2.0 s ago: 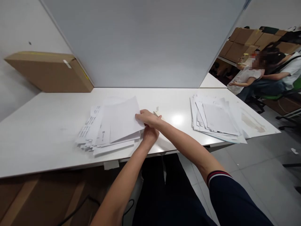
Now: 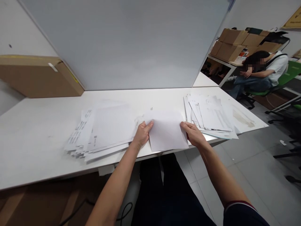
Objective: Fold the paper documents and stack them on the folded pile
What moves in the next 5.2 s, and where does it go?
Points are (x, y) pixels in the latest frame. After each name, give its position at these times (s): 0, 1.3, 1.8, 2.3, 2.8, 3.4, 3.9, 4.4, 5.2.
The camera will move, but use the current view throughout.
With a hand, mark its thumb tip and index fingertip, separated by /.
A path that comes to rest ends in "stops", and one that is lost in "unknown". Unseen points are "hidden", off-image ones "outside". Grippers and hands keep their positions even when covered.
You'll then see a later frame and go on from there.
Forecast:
white paper sheets: (167, 133) (162, 126) (168, 119) (163, 116) (162, 117) (165, 125) (166, 125) (179, 140) (178, 136)
left hand: (154, 122)/(155, 120) (152, 121)/(152, 117) (153, 123)/(154, 125) (152, 122)/(151, 126) (152, 123)/(152, 120) (159, 128)/(156, 120) (157, 126)/(158, 121) (150, 127)/(155, 118) (149, 129)/(157, 120)
right hand: (181, 123)/(181, 130) (173, 125)/(171, 123) (175, 121)/(173, 119) (174, 122)/(173, 119) (174, 122)/(172, 119) (179, 123)/(180, 125) (177, 123)/(180, 125) (186, 133)/(186, 134) (184, 131)/(184, 132)

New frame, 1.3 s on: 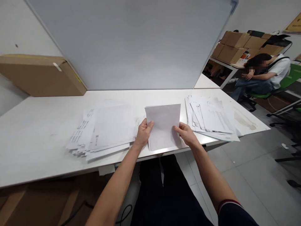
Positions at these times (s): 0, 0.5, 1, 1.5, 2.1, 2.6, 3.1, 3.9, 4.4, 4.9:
white paper sheets: (163, 127) (169, 120) (165, 117) (164, 118) (167, 126) (167, 126) (180, 142) (179, 137) (181, 118) (118, 123)
left hand: (154, 122)/(154, 118) (155, 123)/(156, 125) (153, 122)/(152, 127) (154, 124)/(154, 121) (160, 129)/(157, 120) (159, 127)/(160, 122) (151, 127)/(157, 119) (151, 130)/(158, 121) (152, 129)/(158, 121) unknown
right hand: (174, 126)/(172, 124) (177, 122)/(174, 120) (175, 123)/(174, 120) (175, 123)/(174, 120) (181, 124)/(182, 126) (179, 124)/(181, 126) (188, 135)/(188, 136) (185, 132)/(185, 133) (188, 119)/(187, 120) (131, 117)/(133, 121)

